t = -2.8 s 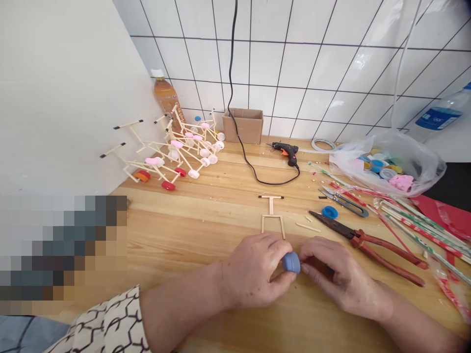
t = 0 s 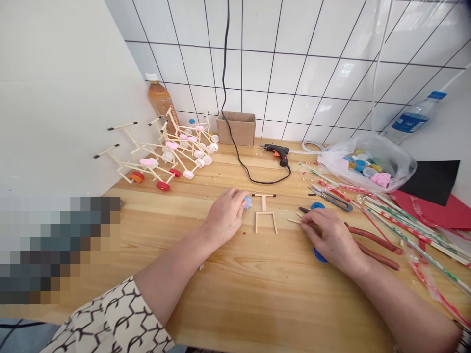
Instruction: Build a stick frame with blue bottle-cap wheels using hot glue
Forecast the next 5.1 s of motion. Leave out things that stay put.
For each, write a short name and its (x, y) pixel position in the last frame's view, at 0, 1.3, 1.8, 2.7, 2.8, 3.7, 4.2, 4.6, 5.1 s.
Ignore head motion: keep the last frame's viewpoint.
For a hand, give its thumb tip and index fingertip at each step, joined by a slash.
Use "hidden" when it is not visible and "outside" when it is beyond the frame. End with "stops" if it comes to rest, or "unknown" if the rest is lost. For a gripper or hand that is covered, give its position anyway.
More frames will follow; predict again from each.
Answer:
light blue bottle-cap wheel with axle: (247, 202) hidden (231, 193) stops
pair of wooden chopsticks: hidden hidden hidden (373, 201) (344, 220) (294, 206) (296, 207) (303, 220) (303, 221)
green-printed plastic chopstick wrapper: hidden hidden hidden (373, 201) (344, 220) (294, 206) (295, 208) (301, 221) (299, 224)
left hand: (243, 201)/(250, 197) (245, 205)/(258, 201) (246, 205)/(259, 202) (255, 207)/(262, 203) (270, 218)/(269, 205) (261, 210)/(260, 221) (265, 216)/(258, 230) (274, 239)/(271, 253) (274, 242)/(270, 254)
right hand: (305, 223)/(302, 225) (395, 222)/(399, 226) (389, 221)/(389, 223) (352, 199)/(349, 200) (316, 215)/(307, 216) (334, 196)/(330, 196) (330, 197)/(331, 206) (327, 201)/(328, 209) (323, 206)/(323, 214)

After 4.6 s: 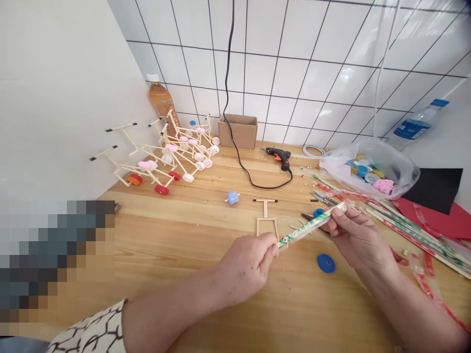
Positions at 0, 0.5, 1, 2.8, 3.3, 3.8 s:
pair of wooden chopsticks: (308, 228) (307, 230) (309, 231) (318, 224) (319, 200) (315, 203)
green-printed plastic chopstick wrapper: (305, 229) (303, 233) (298, 238) (277, 244) (201, 287) outside
left hand: (277, 248)/(274, 263) (277, 251)/(272, 264) (278, 250)/(274, 265) (274, 239)/(264, 260) unknown
right hand: (332, 209)/(333, 217) (328, 215)/(328, 223) (314, 224)/(317, 238) (356, 204)/(359, 211) (350, 199)/(354, 211) (345, 200)/(349, 217)

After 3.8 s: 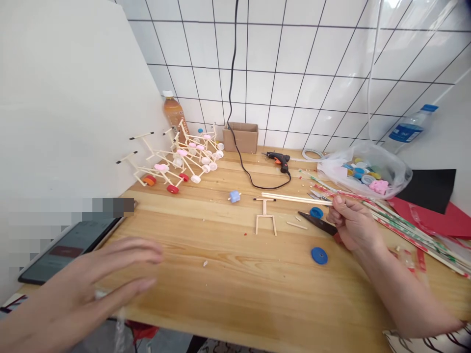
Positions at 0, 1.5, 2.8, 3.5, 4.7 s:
pair of wooden chopsticks: (308, 200) (269, 231) (263, 215) (268, 248) (255, 253)
green-printed plastic chopstick wrapper: (112, 306) (144, 267) stops
left hand: (150, 278)/(159, 261) (267, 206)/(272, 210) (267, 213)/(272, 229) (285, 243)/(276, 264) (283, 249)/(273, 268)
right hand: (333, 196)/(338, 212) (274, 271)/(289, 283) (284, 249)/(296, 267) (302, 234)/(288, 241) (294, 240)/(287, 250)

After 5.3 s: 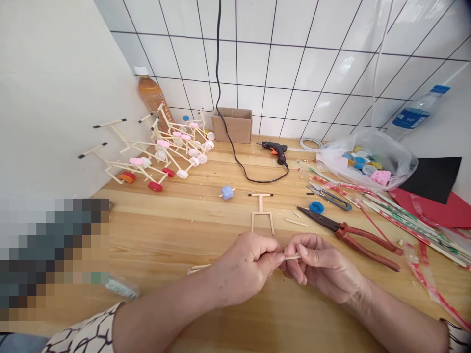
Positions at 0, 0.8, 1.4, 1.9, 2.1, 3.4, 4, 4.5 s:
pair of wooden chopsticks: (250, 263) (246, 256) (246, 259) (245, 255) (246, 255) (267, 249) (257, 244) (262, 246)
left hand: (285, 257)/(282, 281) (277, 249)/(275, 268) (279, 252)/(265, 270) (280, 247)/(270, 270) (281, 247)/(276, 273) (308, 241)/(298, 265) (295, 239)/(286, 261) (291, 240)/(287, 260)
right hand: (296, 246)/(287, 257) (297, 234)/(289, 244) (288, 249)/(290, 269) (295, 236)/(292, 266) (294, 236)/(293, 269) (320, 233)/(321, 256) (308, 231)/(309, 256) (305, 236)/(311, 254)

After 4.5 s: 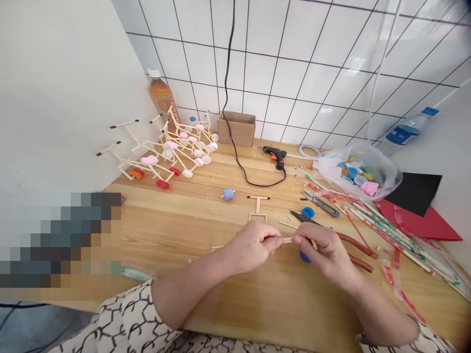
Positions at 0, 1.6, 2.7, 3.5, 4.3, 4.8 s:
pair of wooden chopsticks: (256, 244) (274, 229) (271, 221) (267, 211) (282, 206) (290, 215)
red-handled pliers: (330, 233) (330, 233) (329, 235) (327, 221) (312, 233) (306, 233)
left hand: (282, 241)/(276, 258) (269, 231)/(271, 243) (267, 222)/(270, 236) (265, 213)/(268, 223) (283, 209)/(283, 222) (286, 218)/(284, 234)
right hand: (293, 239)/(297, 253) (320, 220)/(319, 232) (336, 248)/(340, 253) (331, 238)/(320, 245) (312, 254)/(303, 244) (306, 255)/(296, 240)

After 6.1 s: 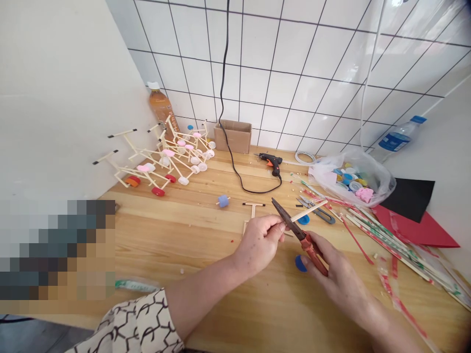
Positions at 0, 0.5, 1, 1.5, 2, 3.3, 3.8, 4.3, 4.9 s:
pair of wooden chopsticks: (288, 223) (282, 225) (280, 227) (279, 226) (278, 225) (269, 219) (283, 238) (290, 255) (291, 258)
red-handled pliers: (306, 242) (301, 244) (298, 247) (298, 248) (296, 247) (321, 240) (305, 244) stops
left hand: (285, 224)/(283, 242) (281, 227)/(278, 243) (279, 229)/(276, 245) (277, 227)/(273, 244) (274, 226)/(271, 242) (273, 219)/(274, 229) (286, 239)/(283, 252) (295, 257)/(292, 271) (297, 261)/(293, 273)
right hand: (304, 256)/(301, 235) (304, 260)/(296, 236) (301, 266)/(293, 240) (305, 271)/(296, 242) (305, 272)/(296, 244) (334, 261)/(321, 256) (310, 255)/(313, 256) (334, 236)/(319, 245) (334, 241)/(325, 250)

